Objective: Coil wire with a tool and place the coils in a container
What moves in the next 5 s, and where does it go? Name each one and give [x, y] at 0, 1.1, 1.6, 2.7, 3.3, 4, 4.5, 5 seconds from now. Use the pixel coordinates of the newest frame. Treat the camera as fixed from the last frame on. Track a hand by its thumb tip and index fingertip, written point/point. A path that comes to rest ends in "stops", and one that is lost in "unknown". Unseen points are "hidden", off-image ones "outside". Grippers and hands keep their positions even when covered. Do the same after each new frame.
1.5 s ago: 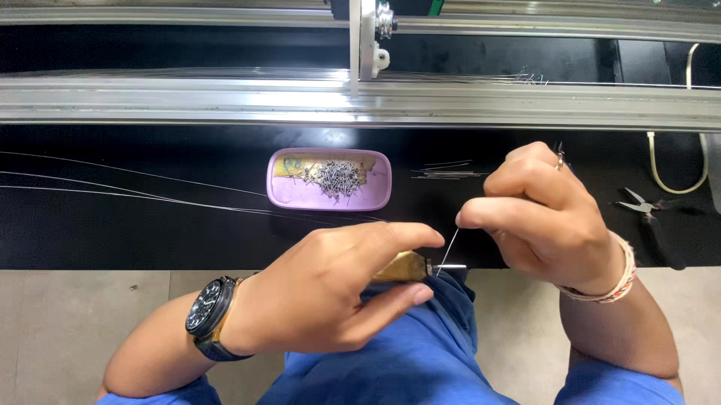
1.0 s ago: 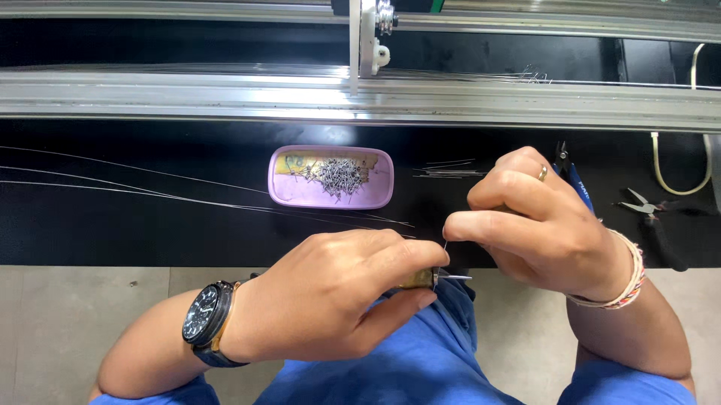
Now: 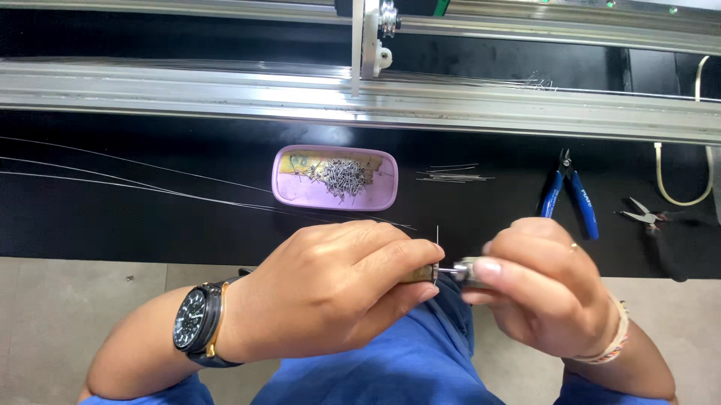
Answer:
wooden-handled mandrel tool with metal pin: [419, 273] [415, 242] [414, 241] [295, 190] [377, 255] [426, 299] [416, 286] [408, 275]
yellowish wooden winding tool with metal collar: [474, 272] [464, 254] [465, 254] [493, 188] hidden hidden [492, 287] [458, 274]
short wire piece: hidden hidden hidden hidden [461, 196] [456, 257] [432, 245] hidden
left hand: [429, 291]/[431, 255] [422, 256]/[431, 238] [423, 250]/[431, 238] [283, 198]/[331, 169] [398, 277]/[407, 229] [438, 312]/[448, 283] [427, 296]/[430, 263] [423, 294]/[423, 259]
right hand: [472, 293]/[484, 267] [501, 249]/[454, 270] [502, 261]/[455, 263] [465, 186]/[468, 160] [493, 176]/[485, 183] [477, 242]/[462, 246] [478, 298]/[484, 262] [476, 281]/[460, 274]

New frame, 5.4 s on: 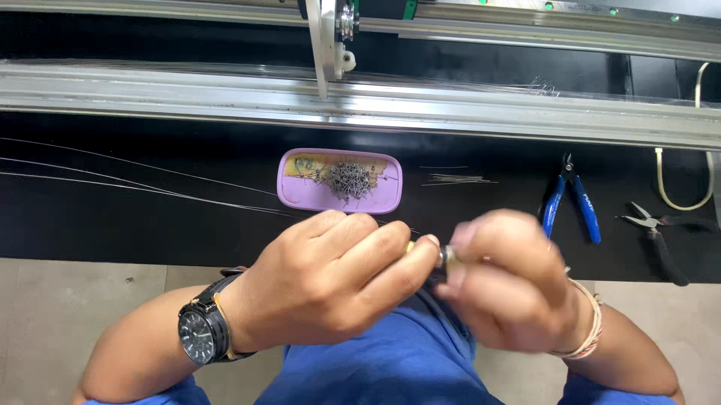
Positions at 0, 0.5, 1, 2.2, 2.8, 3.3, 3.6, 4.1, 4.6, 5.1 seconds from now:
wooden-handled mandrel tool with metal pin: [410, 247] [411, 238] hidden [302, 200] [357, 230] [388, 260] [412, 282] [428, 295] [424, 289] [425, 282]
yellowish wooden winding tool with metal collar: [453, 260] [450, 248] [454, 254] [494, 187] hidden hidden hidden [503, 248] [494, 290] [472, 283]
short wire piece: hidden hidden hidden hidden hidden [460, 229] [454, 258] [449, 253] [436, 247] hidden
left hand: [419, 259]/[426, 246] [418, 255]/[427, 237] [419, 253]/[428, 235] [290, 206]/[337, 184] [362, 237]/[375, 197] [411, 287]/[421, 236] [432, 313]/[449, 261] [434, 301]/[441, 275] [431, 296]/[431, 267] [435, 294]/[442, 247]
right hand: [447, 287]/[455, 278] [458, 278]/[455, 252] [470, 270]/[454, 270] [481, 183]/[474, 179] [479, 178]/[473, 177] [498, 194]/[488, 207] [490, 224]/[467, 234] [476, 245]/[463, 231] [490, 308]/[480, 256] [491, 320]/[471, 265]

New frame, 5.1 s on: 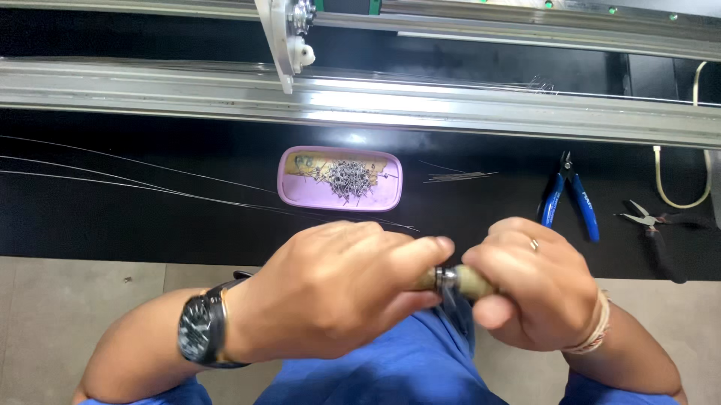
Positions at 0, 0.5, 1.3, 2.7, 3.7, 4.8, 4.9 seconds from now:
wooden-handled mandrel tool with metal pin: [424, 280] [420, 264] [414, 238] hidden [431, 302] [422, 263] [420, 259]
yellowish wooden winding tool with metal collar: [471, 281] [462, 260] [464, 250] hidden hidden [477, 273] [473, 270]
short wire piece: hidden hidden hidden hidden [453, 257] [434, 244] [432, 244]
left hand: [434, 292]/[441, 246] [414, 261]/[429, 240] [415, 252]/[430, 237] [322, 212]/[342, 164] [439, 316]/[449, 283] [431, 268]/[456, 250] [429, 268]/[441, 255]
right hand: [490, 319]/[470, 263] [479, 286]/[460, 283] [471, 281]/[463, 216] [487, 173]/[481, 175] [484, 253]/[461, 250] [509, 274]/[485, 288] [508, 281]/[460, 272]

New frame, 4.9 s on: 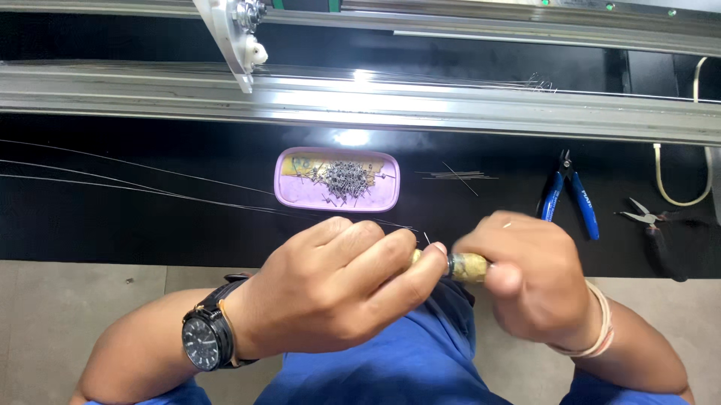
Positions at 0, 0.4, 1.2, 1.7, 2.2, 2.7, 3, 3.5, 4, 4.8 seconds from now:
wooden-handled mandrel tool with metal pin: [416, 256] [412, 242] [384, 230] [369, 223] [298, 205] [382, 260] [388, 253] [410, 273] [426, 297] [419, 285]
yellowish wooden winding tool with metal collar: [469, 267] [467, 253] [454, 247] [483, 218] [492, 192] hidden hidden hidden hidden [470, 279]
short wire piece: [428, 241] [431, 222] hidden hidden hidden hidden hidden hidden hidden hidden
short wire piece: hidden hidden hidden hidden hidden [463, 188] [463, 207] [463, 246] [463, 252] [442, 246]
left hand: [425, 264]/[436, 252] [419, 262]/[440, 238] [414, 254]/[423, 232] [369, 233]/[388, 223] [293, 202]/[340, 172] [403, 284]/[412, 229] [409, 271]/[412, 224] [431, 305]/[444, 247] [442, 312]/[453, 279] [428, 301]/[429, 264]
right hand: [503, 276]/[456, 269] [494, 261]/[455, 238] [474, 265]/[458, 262] [487, 227]/[493, 205] [476, 180]/[469, 176] [496, 172]/[488, 180] [462, 179]/[460, 177] [500, 213]/[472, 230] [490, 237]/[461, 249] [452, 308]/[467, 294]

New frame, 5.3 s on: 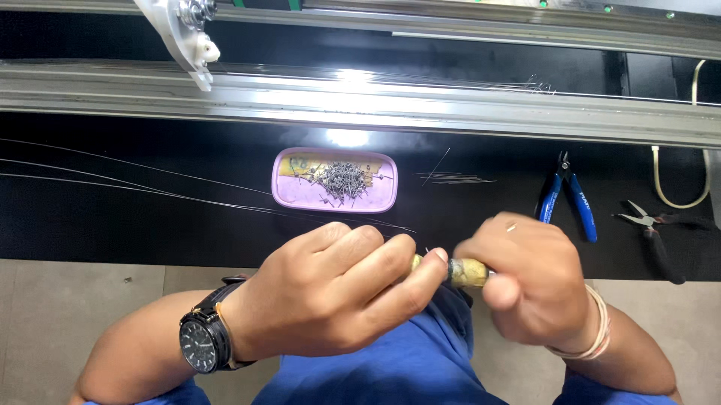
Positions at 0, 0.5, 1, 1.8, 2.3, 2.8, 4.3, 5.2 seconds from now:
wooden-handled mandrel tool with metal pin: [416, 262] [415, 249] [412, 243] [346, 214] [298, 202] [359, 241] [402, 272] [422, 291]
yellowish wooden winding tool with metal collar: [470, 272] [467, 263] [463, 258] [496, 192] hidden hidden hidden [505, 246]
short wire piece: hidden hidden hidden hidden hidden hidden [456, 264] [435, 246]
left hand: [422, 272]/[437, 259] [424, 263]/[434, 248] [415, 258]/[430, 243] [345, 219]/[368, 213] [289, 202]/[344, 167] [371, 254]/[384, 206] [425, 300]/[435, 247] [429, 302]/[433, 269]
right hand: [500, 294]/[457, 272] [510, 273]/[455, 269] [499, 289]/[450, 229] [478, 200]/[472, 174] [467, 184]/[463, 184] [468, 180]/[464, 178] [502, 219]/[472, 231] [494, 260]/[515, 252]

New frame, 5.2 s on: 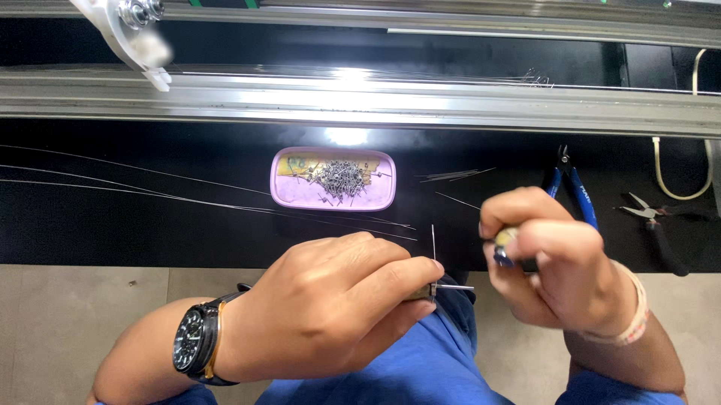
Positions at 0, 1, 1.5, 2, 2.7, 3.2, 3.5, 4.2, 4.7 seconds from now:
wooden-handled mandrel tool with metal pin: [421, 292] [413, 261] [409, 248] [408, 244] [398, 241] [288, 198] [333, 235] [408, 291] [417, 304]
yellowish wooden winding tool with metal collar: [506, 245] [467, 271] [461, 259] [461, 255] [487, 240] hidden hidden hidden hidden
short wire piece: [458, 201] [458, 201] [458, 201] [458, 201] [458, 201] [448, 223] [459, 276] [460, 262] [455, 257]
left hand: [429, 304]/[432, 271] [425, 267]/[434, 254] [416, 264]/[426, 247] [416, 260]/[428, 241] [391, 243]/[388, 231] [279, 200]/[332, 162] [344, 244]/[352, 194] [430, 320]/[443, 266] [432, 322]/[441, 280]
right hand: [495, 259]/[516, 250] [500, 270]/[469, 286] [496, 257]/[449, 267] [501, 255]/[453, 265] [491, 248]/[488, 226] [451, 270]/[463, 224] [485, 267]/[476, 270] [483, 235]/[456, 249] [477, 245]/[450, 261]

